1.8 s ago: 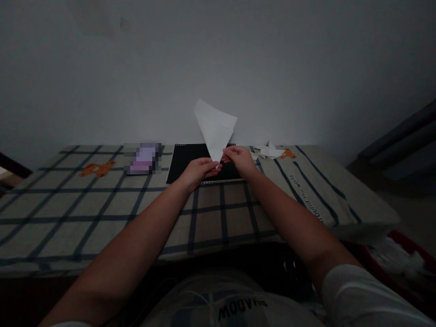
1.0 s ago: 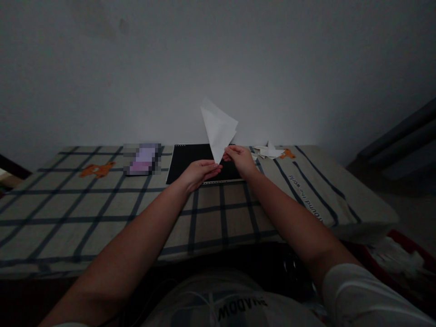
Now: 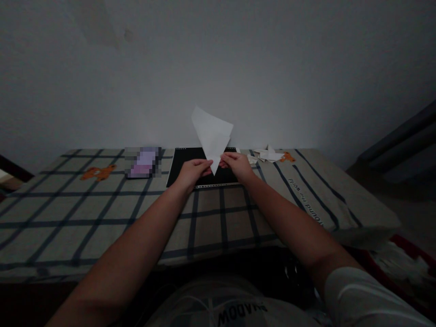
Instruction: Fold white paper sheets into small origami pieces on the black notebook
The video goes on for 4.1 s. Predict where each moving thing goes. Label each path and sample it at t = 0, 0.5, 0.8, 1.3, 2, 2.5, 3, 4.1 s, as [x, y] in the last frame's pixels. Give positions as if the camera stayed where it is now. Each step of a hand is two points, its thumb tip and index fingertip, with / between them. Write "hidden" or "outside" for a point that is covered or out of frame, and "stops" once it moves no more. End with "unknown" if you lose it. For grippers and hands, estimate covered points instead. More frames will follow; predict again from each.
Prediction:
white paper sheet: [213, 137] [211, 141] [211, 140] [211, 149] [212, 150] [212, 150] [211, 151] [213, 161]
left hand: [216, 160]/[212, 163] [213, 158]/[209, 162] [213, 158]/[207, 163] [212, 158]/[208, 161] [209, 159]/[206, 162] [207, 157]/[205, 160] [204, 154]/[201, 158] unknown
right hand: [218, 155]/[219, 157] [215, 157]/[217, 159] [215, 158]/[217, 160] [217, 157]/[220, 159] [220, 155]/[222, 157] [221, 154]/[223, 157] [221, 154]/[223, 158] [224, 166]/[221, 160]

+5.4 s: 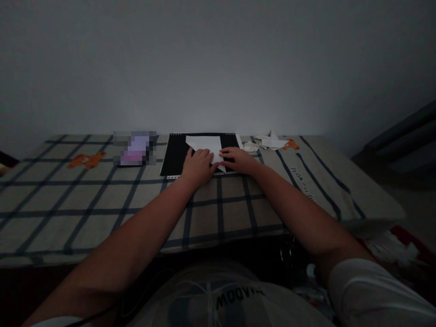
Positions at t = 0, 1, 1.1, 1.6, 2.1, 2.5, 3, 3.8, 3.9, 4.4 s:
right hand: [221, 164]/[216, 158] [223, 165]/[218, 163] [223, 166]/[218, 163] [226, 166]/[219, 162] [224, 164]/[220, 165] [225, 158]/[220, 157] [230, 156]/[223, 143] [229, 156]/[221, 143] [228, 155]/[221, 144] [227, 158]/[219, 150]

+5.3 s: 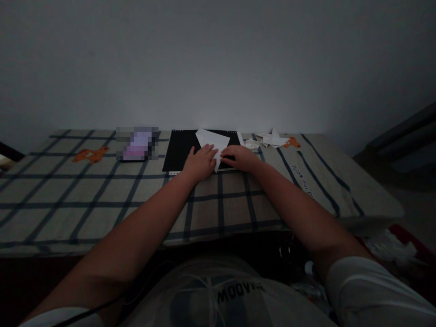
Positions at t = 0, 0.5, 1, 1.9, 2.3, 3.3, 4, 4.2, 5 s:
left hand: [215, 160]/[217, 150] [215, 159]/[217, 149] [216, 158]/[217, 149] [216, 158]/[218, 149] [216, 158]/[217, 149] [207, 156]/[206, 149] [208, 156]/[200, 146] [209, 156]/[201, 147] [209, 153]/[199, 144]

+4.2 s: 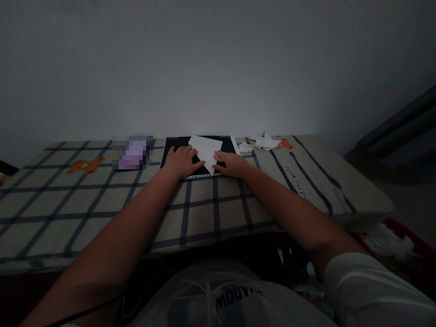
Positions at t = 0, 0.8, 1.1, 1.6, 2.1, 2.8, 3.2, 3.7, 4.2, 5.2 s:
white paper sheet: [207, 151] [207, 151] [208, 151] [207, 151] [208, 149] [209, 148] [209, 148] [209, 148] [208, 154] [211, 159]
left hand: [204, 161]/[197, 153] [205, 158]/[194, 150] [198, 151]/[194, 149] [201, 155]/[199, 158] [204, 160]/[205, 156] [215, 174]/[207, 155] [215, 173]/[206, 155] [214, 175]/[206, 155] [209, 168]/[205, 162] [202, 167]/[208, 162]

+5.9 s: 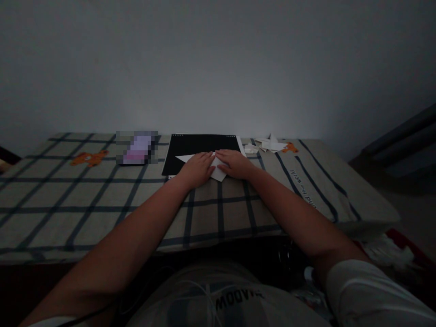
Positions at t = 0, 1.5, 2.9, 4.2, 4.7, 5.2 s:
white paper sheet: [214, 165] [215, 166] [216, 154] [210, 158] [217, 149] [211, 157]
left hand: [214, 167]/[215, 156] [214, 167]/[215, 157] [206, 158]/[209, 158] [201, 150]/[201, 149] [211, 162]/[211, 151] [212, 167]/[210, 160]
right hand: [219, 166]/[213, 156] [223, 164]/[219, 155] [226, 153]/[220, 145] [229, 149]/[231, 150] [229, 155]/[236, 155] [225, 154]/[222, 156]

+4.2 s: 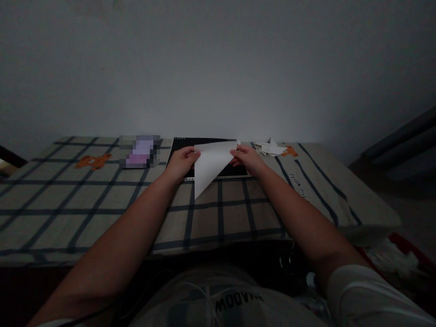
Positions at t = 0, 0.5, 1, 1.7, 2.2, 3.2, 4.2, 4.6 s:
white paper sheet: [211, 162] [217, 153] [211, 161] [211, 165] [211, 164] [210, 160] stops
left hand: [202, 154]/[202, 153] [212, 165]/[211, 154] [212, 170]/[210, 164] [214, 167]/[213, 162] [214, 170]/[216, 157] [212, 169]/[213, 160] [215, 170]/[215, 164] [214, 170]/[216, 162]
right hand: [229, 152]/[232, 153] [230, 159]/[236, 159] [225, 157]/[222, 160] [216, 172]/[210, 162] [217, 166]/[210, 155] [219, 165]/[214, 155] [218, 168]/[213, 158] [218, 168]/[214, 159]

